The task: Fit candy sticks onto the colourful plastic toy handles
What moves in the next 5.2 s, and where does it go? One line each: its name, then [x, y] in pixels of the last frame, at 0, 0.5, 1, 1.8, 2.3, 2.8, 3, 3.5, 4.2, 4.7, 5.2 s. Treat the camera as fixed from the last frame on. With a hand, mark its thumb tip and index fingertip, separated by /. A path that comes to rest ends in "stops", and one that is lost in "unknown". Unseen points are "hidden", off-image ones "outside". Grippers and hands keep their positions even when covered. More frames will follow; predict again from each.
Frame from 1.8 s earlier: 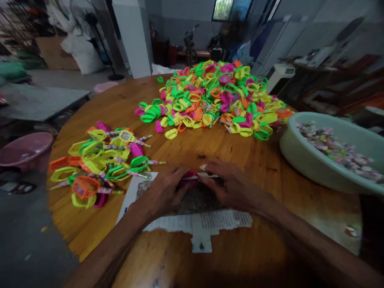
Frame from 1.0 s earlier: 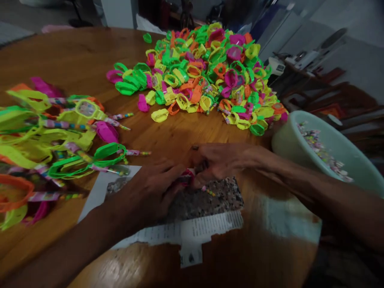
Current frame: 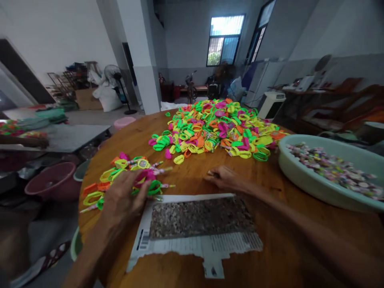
pink plastic toy handle: [146, 175] [134, 170] [124, 165] [124, 165] [124, 165] [124, 165] [124, 165] hidden hidden hidden hidden
yellow plastic toy handle: [179, 159] [179, 159] [184, 162] [202, 189] [204, 182] [198, 197] [199, 198] [200, 199] [200, 198] [198, 199] [194, 198]
wrapped candy stick: hidden hidden hidden [215, 174] [220, 189] [215, 201] [212, 200] [213, 200] [212, 203] [206, 202] [206, 198]
left hand: [149, 183]/[147, 173] [169, 162]/[167, 159] [181, 164]/[179, 167] [199, 195]/[205, 180] [210, 186]/[205, 174] [198, 202]/[202, 192] [199, 203]/[204, 195] [200, 204]/[204, 195] [201, 203]/[206, 194] [200, 204]/[203, 195] [197, 202]/[198, 197]
right hand: [206, 178]/[216, 183] [192, 160]/[190, 158] [213, 152]/[214, 149] [216, 174]/[220, 177] [224, 192]/[229, 198] [220, 208]/[218, 209] [219, 207]/[217, 208] [217, 207]/[215, 208] [220, 217]/[220, 219] [220, 220]/[223, 225] [217, 200]/[219, 205]

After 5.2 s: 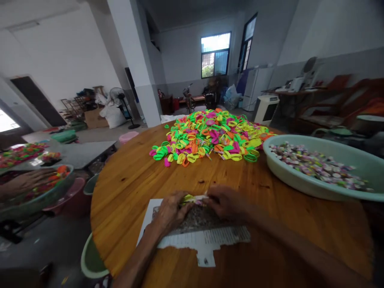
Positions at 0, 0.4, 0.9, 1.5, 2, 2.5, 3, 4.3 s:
yellow plastic toy handle: [188, 198] [125, 188] [124, 183] [122, 177] stops
wrapped candy stick: [200, 198] [138, 184] [134, 178] [130, 172] stops
yellow plastic toy handle: hidden [192, 157] [192, 160] [190, 173] [193, 178] [192, 197] [191, 197] [137, 187]
wrapped candy stick: hidden hidden hidden hidden [208, 178] [203, 201] [199, 201] [147, 187]
left hand: [191, 202]/[192, 198] [130, 189]/[128, 190] unknown
right hand: [208, 198]/[211, 203] [201, 164]/[201, 164] [197, 162]/[200, 166] [210, 157]/[212, 158] [209, 179]/[215, 186] [207, 205]/[208, 209] [203, 206]/[205, 212] [206, 183]/[208, 185]

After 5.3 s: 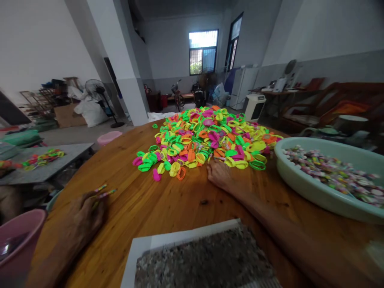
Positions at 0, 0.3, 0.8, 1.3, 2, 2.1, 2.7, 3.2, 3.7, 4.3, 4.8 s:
orange plastic toy handle: [181, 173] [181, 173] [184, 172] [179, 202] [180, 234] [180, 237] [181, 239] [184, 239] [181, 241] [177, 241] [109, 209]
wrapped candy stick: hidden hidden hidden [214, 180] [198, 237] [199, 237] [199, 239] [200, 238] [198, 240] [192, 242] [125, 206]
left hand: [106, 203]/[105, 198] [141, 188]/[142, 184] [184, 180]/[183, 176] [177, 210]/[171, 214] [177, 244]/[187, 227] [177, 247]/[188, 231] [187, 247]/[189, 234] [182, 240]/[189, 230] [187, 247]/[193, 238] [178, 244]/[183, 230] [117, 210]/[114, 199]
right hand: [210, 167]/[211, 168] [209, 161]/[210, 161] [208, 162]/[210, 162] [221, 188]/[218, 186] [208, 251]/[211, 256] [208, 251]/[210, 255] [208, 256]/[208, 258] [208, 259]/[208, 265] [211, 261]/[207, 264] [200, 258]/[201, 258] [211, 166]/[213, 166]

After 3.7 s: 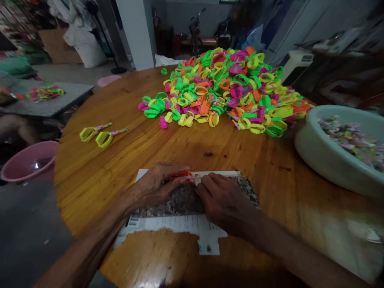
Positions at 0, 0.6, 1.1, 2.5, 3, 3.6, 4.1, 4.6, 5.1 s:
orange plastic toy handle: [181, 175] [177, 176] [112, 143] [108, 145] stops
wrapped candy stick: [196, 178] [189, 179] [127, 144] stops
yellow plastic toy handle: [214, 119] [214, 119] [214, 119] [185, 156] [187, 177] [188, 158] [187, 174] [189, 177] [187, 178]
wrapped candy stick: hidden hidden hidden hidden [212, 187] [211, 179] [203, 179] [202, 178] [200, 182]
left hand: [186, 179]/[193, 175] [178, 177]/[184, 168] [120, 145]/[116, 134] [192, 161]/[193, 157] [189, 183]/[197, 171] [201, 167]/[202, 155] [192, 182]/[196, 172] [191, 184]/[198, 173] [189, 183]/[197, 174]
right hand: [205, 192]/[201, 194] [196, 189]/[196, 190] [221, 122]/[222, 124] unknown

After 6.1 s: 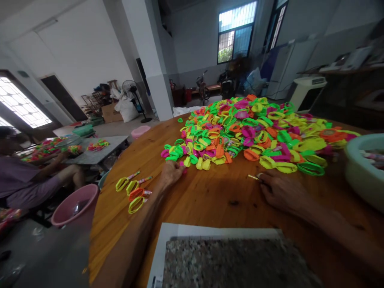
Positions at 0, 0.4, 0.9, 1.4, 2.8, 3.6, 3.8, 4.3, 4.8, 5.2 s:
pink plastic toy handle: [182, 166] [173, 179] [210, 241] [216, 239] [168, 214] [137, 194] stops
wrapped candy stick with yellow tip: [253, 184] [250, 189] [255, 258] [237, 249] [184, 215] [150, 185] stops
yellow plastic toy handle: [206, 164] [206, 164] [206, 164] [206, 164] [206, 164] [206, 164] [206, 164] [208, 170] [203, 187] [205, 190]
left hand: [183, 166]/[180, 173] [173, 184]/[170, 188] [202, 254]/[211, 249] [216, 255]/[216, 256] [177, 223]/[182, 217] [177, 176]/[179, 172] [197, 166]/[196, 161] [208, 172]/[204, 176] [205, 193]/[201, 195] [204, 192]/[209, 179]

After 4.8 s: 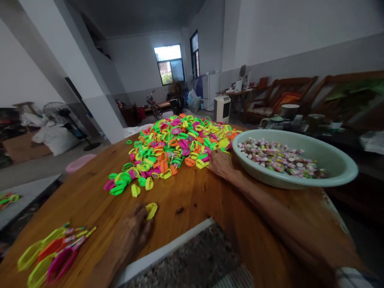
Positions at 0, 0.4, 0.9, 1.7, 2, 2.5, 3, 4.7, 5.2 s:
yellow plastic toy handle: [151, 210] [154, 212] [153, 210] [161, 238] [158, 246] [153, 261] [154, 262] hidden outside
wrapped candy stick: hidden hidden hidden [183, 243] [182, 248] [172, 258] [171, 258] [52, 282] [58, 280]
left hand: [151, 217]/[149, 220] [151, 216]/[156, 200] [152, 219]/[156, 202] [171, 250]/[164, 223] [165, 257]/[161, 238] [154, 274]/[155, 251] [155, 276]/[159, 254] outside/[35, 283] unknown
right hand: [212, 160]/[211, 158] [204, 152]/[206, 153] unknown

